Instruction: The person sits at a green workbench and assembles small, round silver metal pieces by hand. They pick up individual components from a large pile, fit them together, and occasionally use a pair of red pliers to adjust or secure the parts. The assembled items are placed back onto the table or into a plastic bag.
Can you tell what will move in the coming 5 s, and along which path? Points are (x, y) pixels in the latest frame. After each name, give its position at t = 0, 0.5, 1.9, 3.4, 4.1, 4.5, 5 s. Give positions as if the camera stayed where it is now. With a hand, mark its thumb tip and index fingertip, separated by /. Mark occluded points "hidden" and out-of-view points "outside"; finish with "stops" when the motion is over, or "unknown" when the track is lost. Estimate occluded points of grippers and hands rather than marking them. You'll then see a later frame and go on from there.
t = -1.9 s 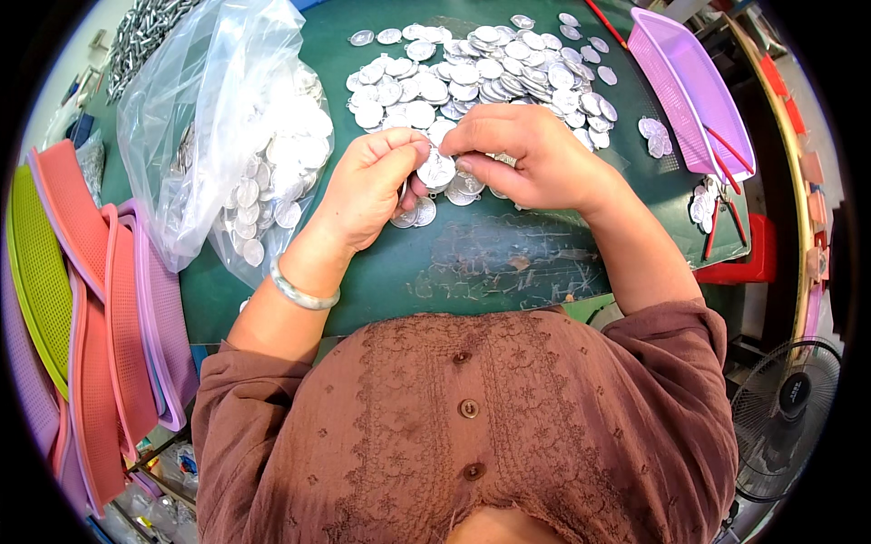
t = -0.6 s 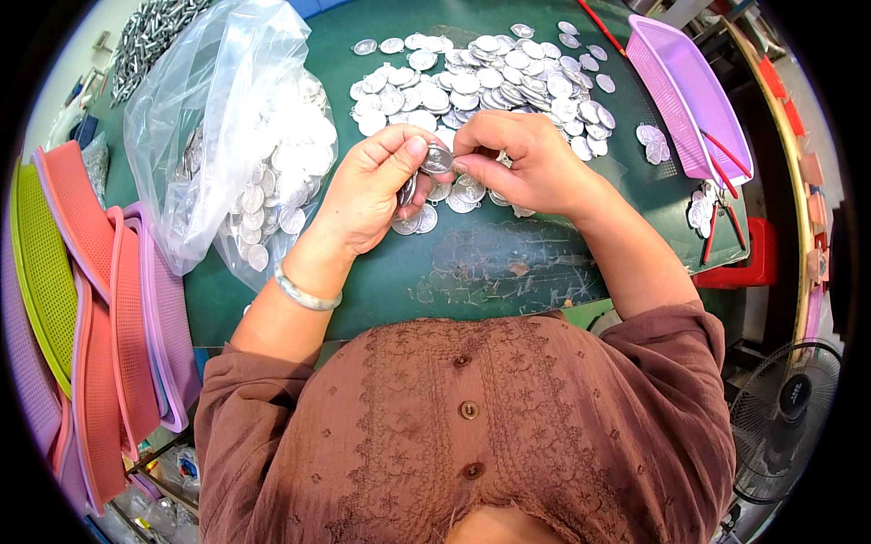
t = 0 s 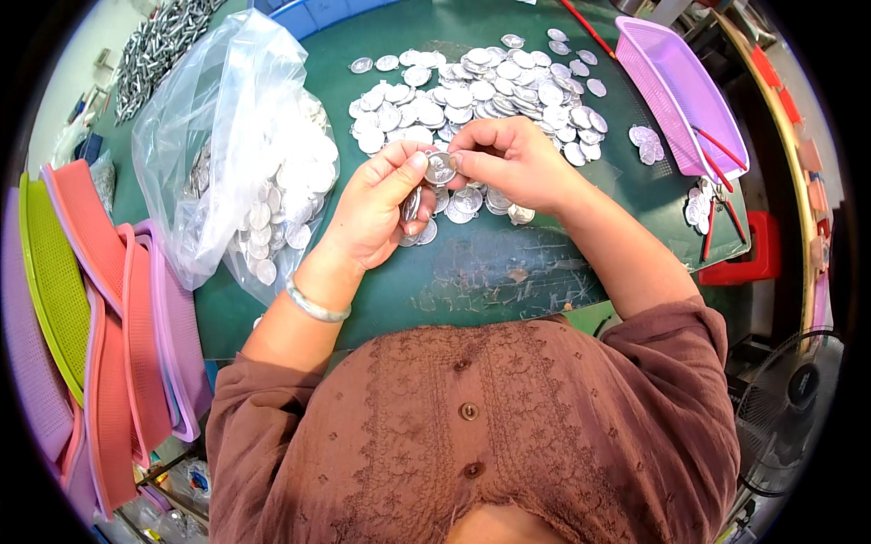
round silver medallion: (440, 169) (459, 116) (441, 152) hidden hidden hidden hidden
right hand: (457, 161)/(450, 165) (480, 119)/(478, 119) (462, 150)/(457, 148) (468, 115)/(458, 99) (466, 131)/(449, 99) (460, 170)/(429, 121) (459, 152)/(450, 145)

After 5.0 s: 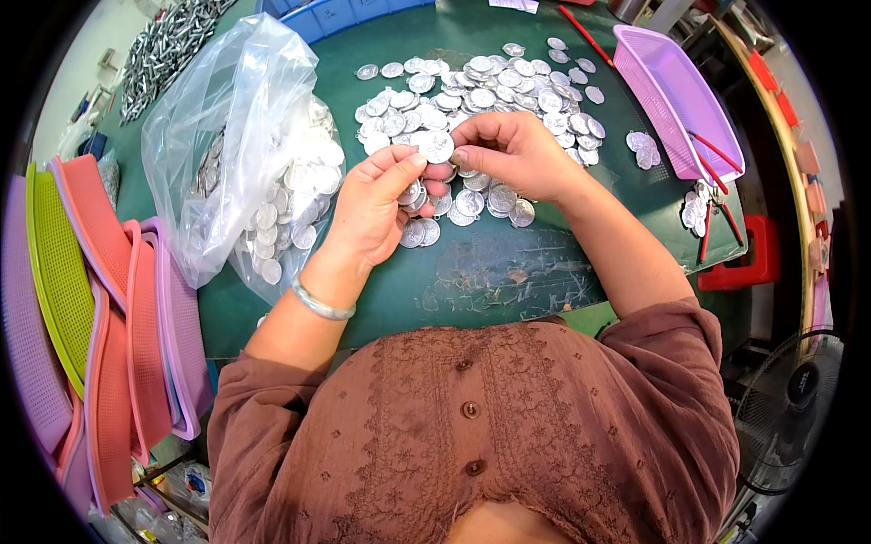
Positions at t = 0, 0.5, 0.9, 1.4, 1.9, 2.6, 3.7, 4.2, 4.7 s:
round silver medallion: (437, 147) (438, 148) (437, 151) (433, 166) hidden hidden hidden hidden hidden
left hand: (417, 156)/(429, 156) (414, 156)/(434, 159) (414, 157)/(436, 157) (405, 153)/(431, 145) (409, 153)/(429, 149) (414, 166)/(428, 157) (428, 160)/(445, 167) (418, 161)/(451, 174) (415, 156)/(446, 168)
right hand: (461, 156)/(453, 150) (462, 155)/(453, 149) (461, 156)/(453, 150) (465, 156)/(453, 149) (482, 170)/(479, 150) (479, 179)/(480, 157) (454, 180)/(446, 147) (466, 159)/(455, 141) (463, 164)/(453, 152)

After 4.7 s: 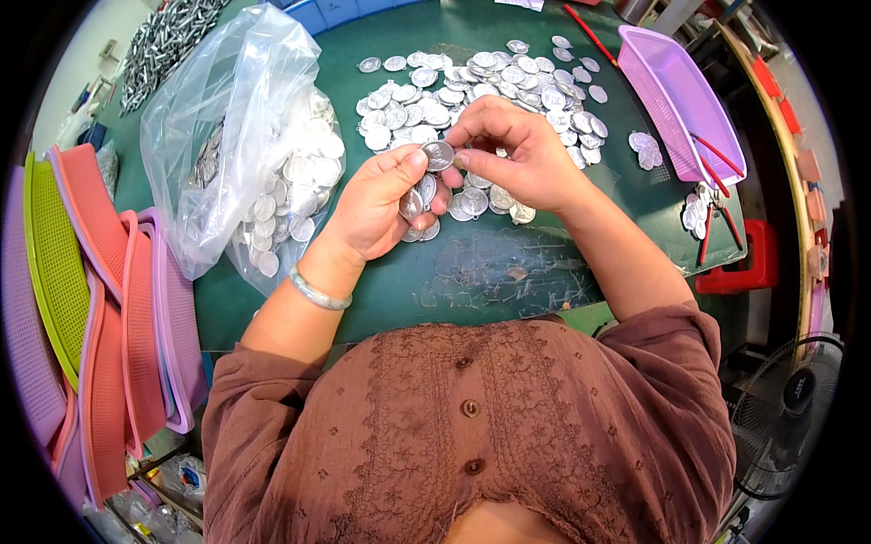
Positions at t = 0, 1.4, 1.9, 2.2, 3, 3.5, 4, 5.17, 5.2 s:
handful of silver medallions: (418, 196) (414, 197) (414, 198) (414, 202) (393, 178) (399, 188) (412, 193) stops
left hand: (417, 150)/(448, 162) (406, 144)/(444, 164) (405, 140)/(450, 171) (404, 141)/(456, 177) (392, 139)/(410, 138) (410, 149)/(421, 145) (425, 152)/(433, 155) stops

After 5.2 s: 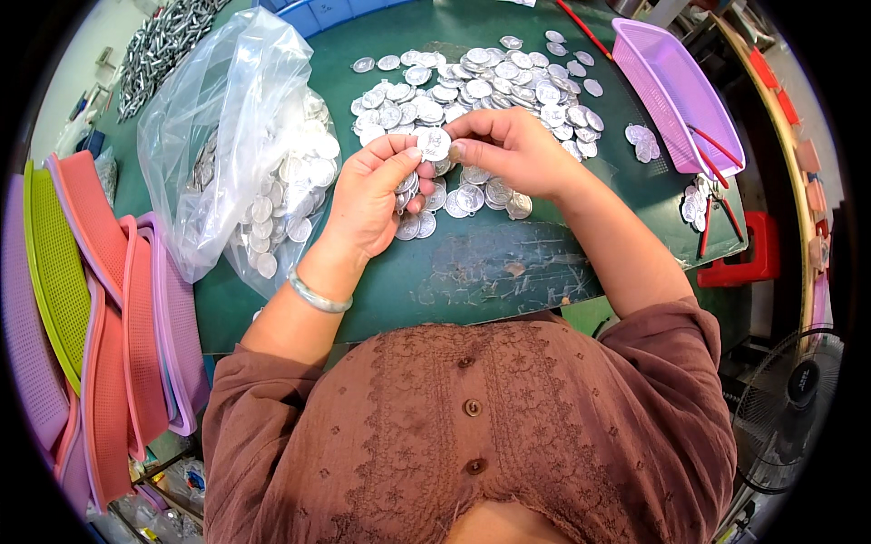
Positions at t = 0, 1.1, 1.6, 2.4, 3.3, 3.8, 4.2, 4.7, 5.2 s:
round silver medallion: (433, 144) (413, 137) hidden hidden hidden hidden hidden hidden hidden
handful of silver medallions: (406, 192) (391, 175) (384, 172) (409, 193) stops
left hand: (414, 150)/(425, 147) (393, 151)/(410, 122) (385, 143)/(394, 129) (423, 153)/(430, 152) (415, 148)/(428, 153) (414, 151)/(431, 150) (416, 155)/(430, 150) (420, 153)/(430, 149) (425, 154)/(432, 156)
right hand: (456, 152)/(445, 140) (460, 150)/(445, 129) (453, 175)/(448, 156) (457, 149)/(443, 142) (459, 155)/(437, 124) (460, 153)/(439, 124) (459, 154)/(441, 126) (459, 152)/(456, 145) (458, 144)/(459, 141)

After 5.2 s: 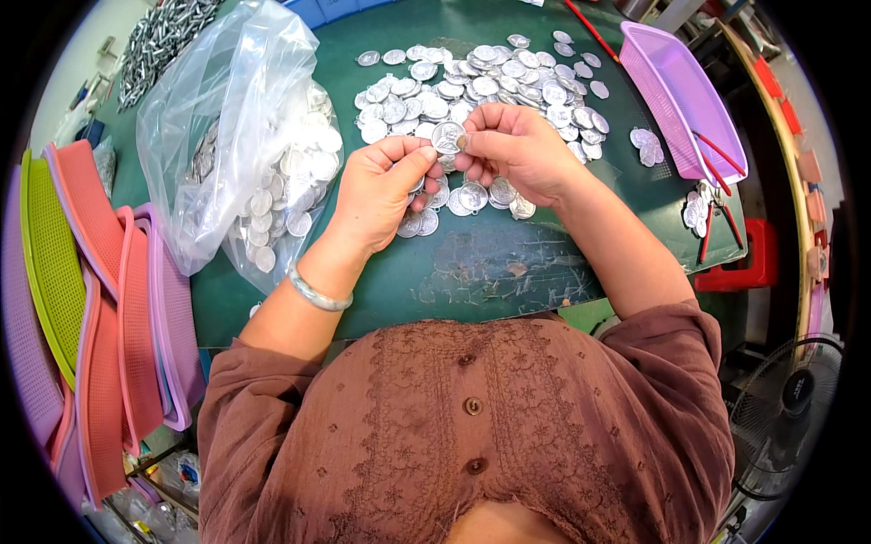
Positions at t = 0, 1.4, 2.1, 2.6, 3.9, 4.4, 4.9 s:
handful of silver medallions: (415, 192) (407, 185) (389, 173) (391, 188) stops
left hand: (430, 150)/(437, 153) (419, 144)/(432, 140) (380, 141)/(393, 140) (397, 162)/(410, 157) stops
right hand: (464, 141)/(465, 139) (463, 150)/(459, 140) (551, 39)/(546, 32) outside outside outside outside

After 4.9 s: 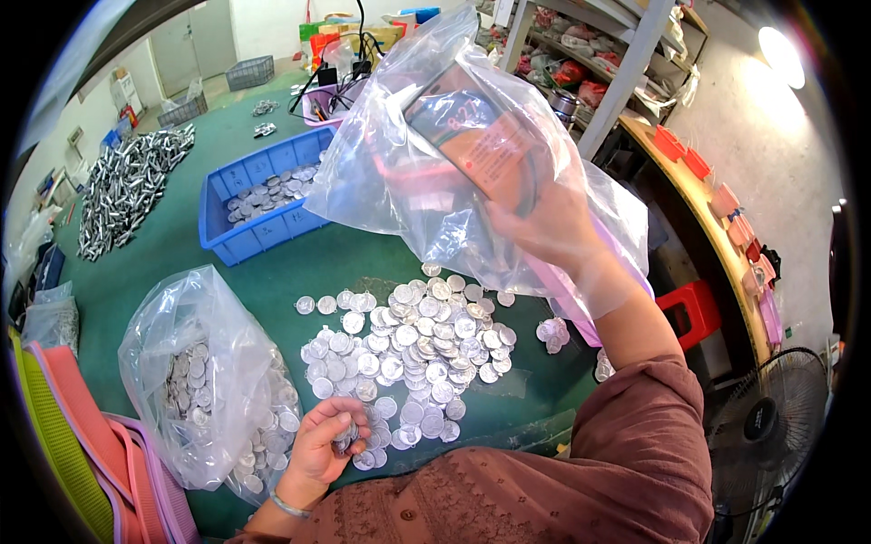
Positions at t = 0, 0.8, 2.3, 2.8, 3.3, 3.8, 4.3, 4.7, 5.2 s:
round silver medallion: hidden hidden hidden hidden hidden hidden (410, 402) (388, 403) (406, 393)
handful of silver medallions: (344, 438) (343, 436) (343, 436) (350, 439) (170, 388) hidden hidden hidden hidden
crumpled clear plastic bag: (470, 170) (480, 163) (491, 142) (484, 135) (516, 210) stops
left hand: (345, 417)/(353, 408) (343, 417)/(351, 406) (343, 417)/(354, 406) (353, 415)/(363, 404) (155, 356)/(161, 339) (322, 452)/(319, 434) (379, 439)/(376, 421) (381, 406)/(386, 406) (382, 450)/(378, 436)
right hand: (502, 195)/(506, 152) (505, 197)/(510, 173) (466, 150)/(469, 132) (476, 154)/(473, 144) (522, 287)/(517, 266) (453, 389)/(443, 368) (419, 398)/(410, 385) (400, 398)/(389, 388) (412, 388)/(402, 382)

